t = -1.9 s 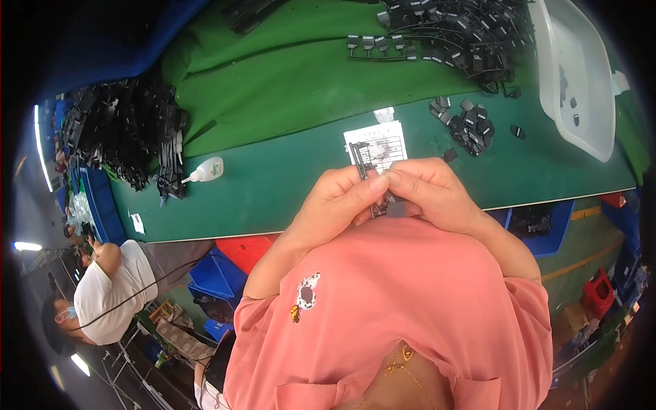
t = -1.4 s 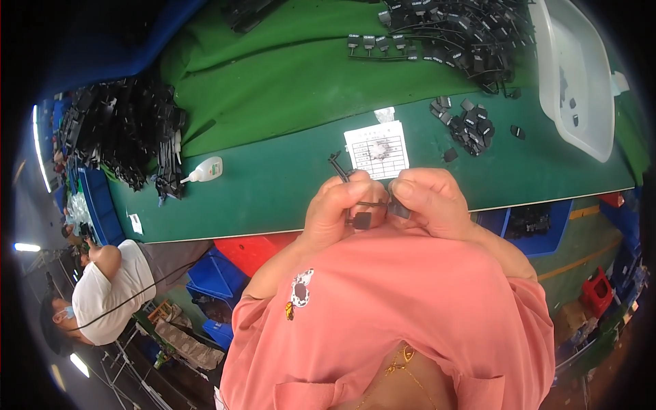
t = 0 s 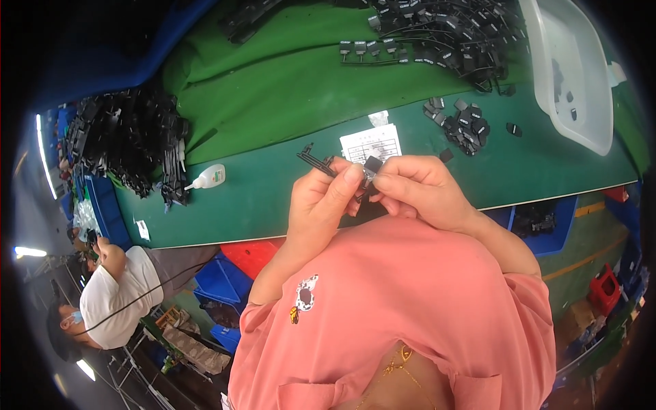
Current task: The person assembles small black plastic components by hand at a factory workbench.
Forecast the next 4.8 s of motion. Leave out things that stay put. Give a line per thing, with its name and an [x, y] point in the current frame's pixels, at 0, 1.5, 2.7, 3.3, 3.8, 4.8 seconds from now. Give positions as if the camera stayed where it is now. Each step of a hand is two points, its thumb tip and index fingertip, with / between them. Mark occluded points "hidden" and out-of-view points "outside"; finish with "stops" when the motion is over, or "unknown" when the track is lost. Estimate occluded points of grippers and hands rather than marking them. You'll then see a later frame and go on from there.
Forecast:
left hand: [348, 166]/[359, 180] [380, 204]/[363, 224] unknown
right hand: [384, 179]/[384, 203] [389, 194]/[385, 213] [560, 81]/[561, 80] [544, 90]/[549, 88] [464, 92]/[469, 87] [463, 76]/[460, 54]

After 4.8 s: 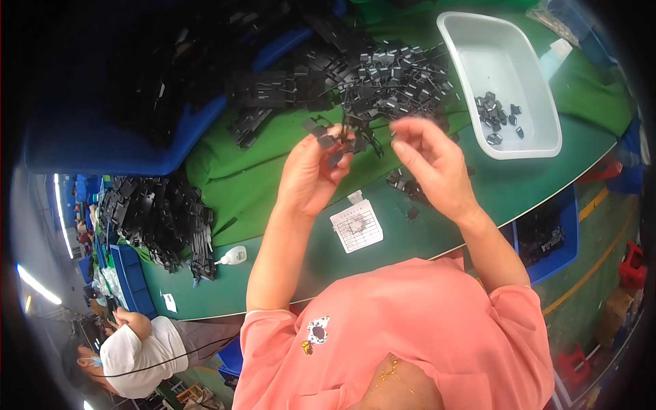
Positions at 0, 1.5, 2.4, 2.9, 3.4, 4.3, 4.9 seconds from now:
black plastic sprue with square caps: [334, 141] [344, 161] [349, 231] [361, 256] [360, 264] [357, 280] [354, 277]
left hand: [333, 128]/[343, 132] [327, 175]/[334, 172] [339, 231]/[352, 220] [350, 242]/[357, 252] [349, 244]/[356, 258] [356, 254]/[373, 274] [344, 240]/[357, 267]
right hand: [400, 149]/[396, 131] [352, 163]/[349, 162] [359, 239]/[357, 226] [374, 252]/[372, 244] [374, 244]/[373, 239] [364, 269]/[378, 270] [366, 253]/[376, 272]

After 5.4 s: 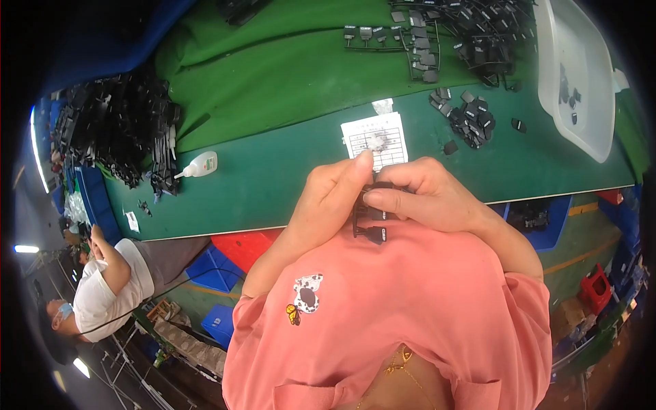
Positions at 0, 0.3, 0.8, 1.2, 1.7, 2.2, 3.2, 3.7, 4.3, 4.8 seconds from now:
black plastic sprue with square caps: [369, 208] [366, 220] [314, 208] [349, 199] [375, 180] [371, 198] [347, 180] [356, 192] [362, 184] [355, 181]
left hand: [367, 161]/[379, 194] [372, 188]/[371, 216] [314, 164]/[315, 201] [349, 152]/[347, 195] [361, 150]/[361, 189] [385, 201]/[390, 212] [365, 169]/[360, 201] [384, 215]/[376, 225] [392, 206]/[383, 231] [378, 204]/[359, 233]
right hand: [376, 198]/[372, 208] [382, 205]/[383, 221] [436, 190]/[429, 209] [399, 172]/[393, 214] [385, 180]/[380, 205] [385, 184]/[383, 216] [380, 178]/[380, 214] [384, 199]/[388, 222] [393, 192]/[398, 215] [392, 213]/[401, 225]

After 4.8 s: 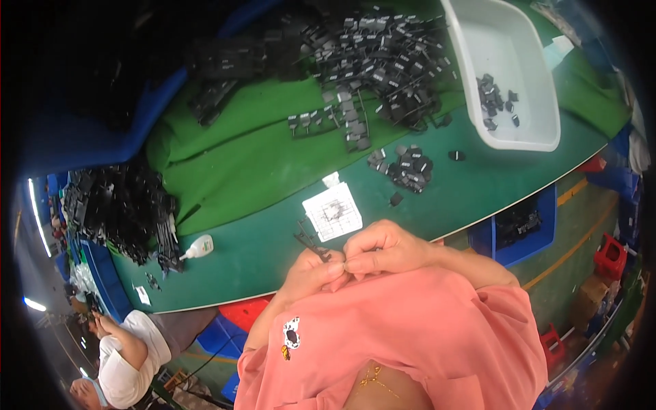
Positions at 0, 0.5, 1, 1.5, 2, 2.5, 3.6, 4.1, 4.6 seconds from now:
black plastic sprue with square caps: [317, 249] [296, 218] [351, 167] hidden hidden hidden hidden hidden hidden
black plastic sprue with square caps: [354, 121] [354, 121] [354, 121] [354, 121] [354, 121] [354, 121] [326, 150] [328, 162] [334, 192]
left hand: [337, 264]/[329, 289] [320, 227]/[334, 259] [377, 162]/[368, 215] outside [334, 74]/[334, 61] [300, 89]/[301, 79] [318, 150]/[321, 152] [315, 164]/[334, 167] [324, 191]/[337, 199]
right hand: [350, 269]/[363, 276] [521, 96]/[510, 104] [508, 96]/[517, 99] [519, 124]/[525, 127] [405, 116]/[410, 112] [377, 133]/[392, 135] [352, 173]/[362, 171] [347, 183]/[357, 181] [357, 191]/[365, 186]

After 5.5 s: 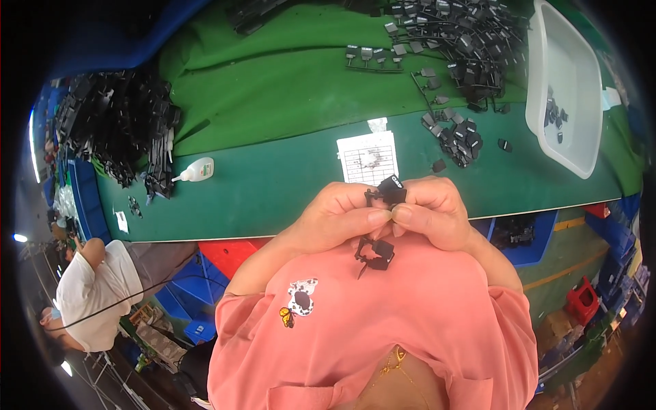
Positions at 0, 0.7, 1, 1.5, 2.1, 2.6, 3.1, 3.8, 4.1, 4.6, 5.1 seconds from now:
black plastic sprue with square caps: [377, 223] [368, 219] [379, 213] [396, 197] [350, 197] [339, 208] [338, 219] [290, 217] [319, 189] [342, 181] [349, 208]
left hand: [382, 210]/[391, 218] [372, 198]/[368, 224] [388, 192]/[386, 217] [377, 167]/[404, 189] [303, 176]/[342, 199] [303, 198]/[335, 207] [297, 218]/[323, 232] [249, 183]/[284, 206] [281, 137]/[304, 173] [342, 162]/[358, 187] [365, 205]/[351, 222]
right hand: [397, 210]/[404, 231] [406, 204]/[395, 223] [403, 180]/[391, 183] [398, 139]/[408, 163] [340, 169]/[354, 173] [311, 175]/[329, 187] [318, 179]/[338, 192] [362, 162]/[378, 196] [365, 166]/[360, 195] [357, 171]/[358, 195] [365, 190]/[370, 218]

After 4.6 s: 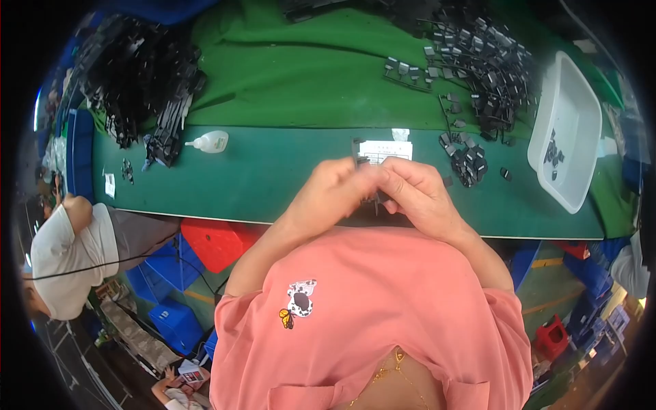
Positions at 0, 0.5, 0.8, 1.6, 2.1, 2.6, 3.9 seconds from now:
black plastic sprue with square caps: [367, 176] [368, 204] [360, 211] [343, 188] [349, 189] [346, 189] [384, 165]
left hand: [374, 158]/[378, 186] [382, 203]/[364, 219] [380, 216]/[360, 230] [362, 183]/[353, 210] [363, 184]/[348, 212] [365, 184]/[358, 212] [417, 189]/[399, 206]
right hand: [382, 170]/[376, 194] [388, 188]/[385, 217] [385, 201]/[385, 229] [409, 179]/[397, 199] [376, 201]/[378, 216] [371, 202]/[380, 219] [557, 150]/[560, 156]

